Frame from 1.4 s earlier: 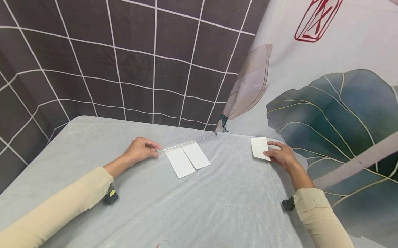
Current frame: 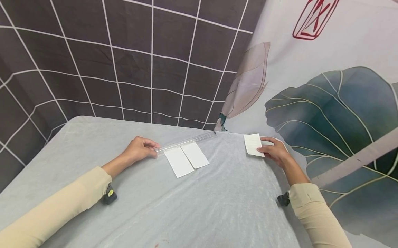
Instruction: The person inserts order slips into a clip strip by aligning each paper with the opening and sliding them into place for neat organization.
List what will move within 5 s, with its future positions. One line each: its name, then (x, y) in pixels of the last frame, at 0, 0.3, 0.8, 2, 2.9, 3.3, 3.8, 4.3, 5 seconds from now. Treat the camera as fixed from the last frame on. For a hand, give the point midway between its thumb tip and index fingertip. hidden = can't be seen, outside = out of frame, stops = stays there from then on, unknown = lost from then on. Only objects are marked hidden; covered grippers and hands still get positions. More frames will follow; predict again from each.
off-white paper order slip: (253, 145) (252, 144) (249, 144) (242, 142) (238, 142) (236, 142) (234, 142) (231, 142) (227, 142)
right hand: (263, 144) (261, 144) (258, 143) (252, 141) (247, 141) (245, 140) (242, 141) (240, 141) (236, 141)

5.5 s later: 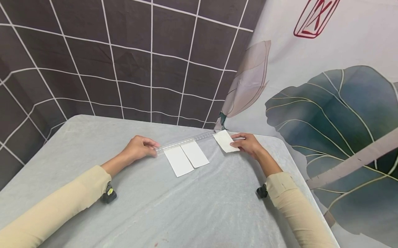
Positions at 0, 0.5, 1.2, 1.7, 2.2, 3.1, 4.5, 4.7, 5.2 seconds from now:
off-white paper order slip: (225, 141) (224, 141) (223, 140) (222, 141) (221, 141) (218, 143) (215, 145) stops
right hand: (234, 141) (232, 140) (231, 139) (230, 139) (228, 140) (225, 141) (221, 141) stops

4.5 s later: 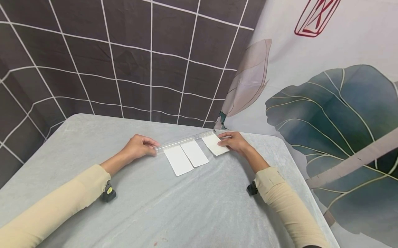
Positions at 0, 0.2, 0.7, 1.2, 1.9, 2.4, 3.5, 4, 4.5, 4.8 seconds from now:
right hand: (221, 141) (220, 140) (218, 141) (217, 142) (216, 142) (216, 142) (220, 134) (218, 130) stops

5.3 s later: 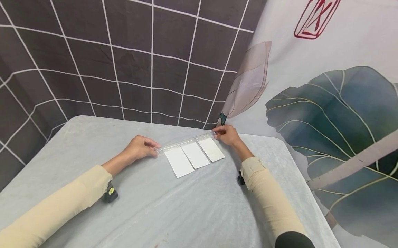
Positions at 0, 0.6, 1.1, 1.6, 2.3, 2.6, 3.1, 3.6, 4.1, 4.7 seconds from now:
left hand: (160, 153) (160, 152) (160, 152) (160, 153) (160, 148) (160, 146) (161, 145) (162, 142) (163, 138) (164, 136)
right hand: (217, 134) (217, 133) (219, 134) (219, 136) (222, 137) (223, 138) (225, 140) stops

